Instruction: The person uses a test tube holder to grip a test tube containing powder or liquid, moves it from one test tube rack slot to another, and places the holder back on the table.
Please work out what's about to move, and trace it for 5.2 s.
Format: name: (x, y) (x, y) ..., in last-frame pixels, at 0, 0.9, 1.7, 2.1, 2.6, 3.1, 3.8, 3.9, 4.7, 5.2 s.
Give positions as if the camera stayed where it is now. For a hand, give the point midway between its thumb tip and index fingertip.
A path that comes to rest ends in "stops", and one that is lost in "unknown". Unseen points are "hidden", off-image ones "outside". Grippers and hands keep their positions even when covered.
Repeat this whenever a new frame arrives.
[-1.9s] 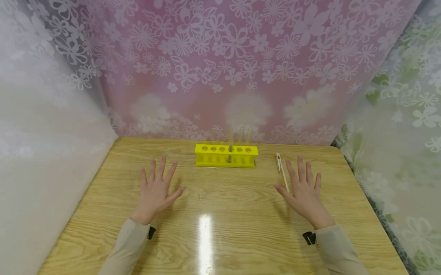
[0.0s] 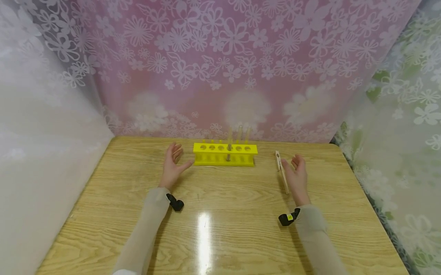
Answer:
wooden test tube holder: (280, 166) (280, 166) (280, 166) (280, 166) (280, 164) (280, 163) (281, 162) (280, 162) (278, 153) (273, 146)
left hand: (188, 151) (204, 149) (209, 147) stops
right hand: (295, 156) (287, 161) (285, 160) (286, 160) (284, 162) (284, 162) (284, 165) (285, 165) (281, 155) (274, 150)

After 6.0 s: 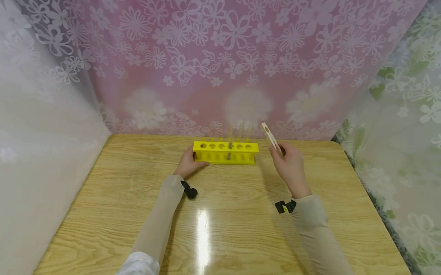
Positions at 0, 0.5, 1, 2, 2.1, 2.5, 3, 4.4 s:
wooden test tube holder: (272, 139) (266, 138) (256, 138) (245, 138) (244, 139) (241, 139) (241, 138) (239, 143)
right hand: (275, 146) (268, 146) (260, 147) (250, 146) (250, 148) (252, 150) (251, 149) (249, 152)

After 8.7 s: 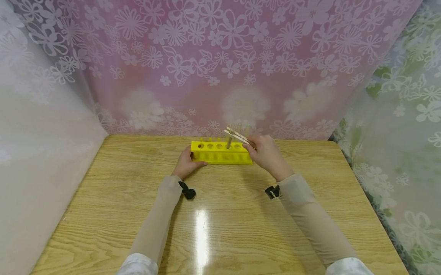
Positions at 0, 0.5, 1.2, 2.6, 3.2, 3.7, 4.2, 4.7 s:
wooden test tube holder: (239, 137) (241, 135) (247, 132) (247, 137) (246, 140) (246, 142) stops
glass test tube with gray powder: (231, 135) (232, 133) (237, 131) (239, 135) (239, 137) (238, 139) stops
right hand: (247, 145) (250, 145) (253, 139) (255, 146) (255, 149) (255, 151) (255, 154) (254, 154)

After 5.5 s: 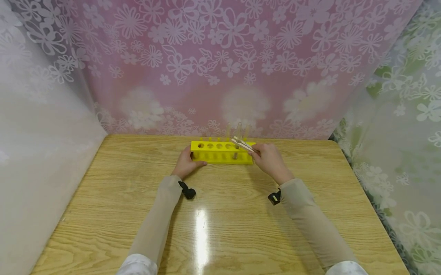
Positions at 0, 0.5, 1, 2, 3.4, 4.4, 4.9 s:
wooden test tube holder: (245, 146) (245, 145) (245, 144) (246, 140) (256, 133) (277, 133) (281, 139)
right hand: (254, 154) (255, 154) (256, 154) (255, 146) (262, 142) (281, 140) (284, 146)

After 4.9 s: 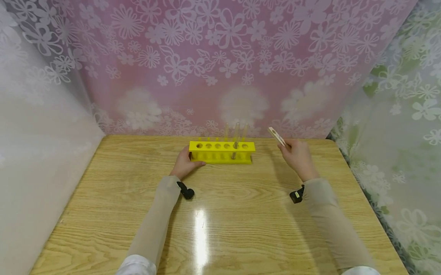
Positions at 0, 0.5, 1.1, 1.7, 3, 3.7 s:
wooden test tube holder: (279, 138) (281, 145) (284, 154) (286, 158) stops
right hand: (283, 146) (285, 153) (286, 159) stops

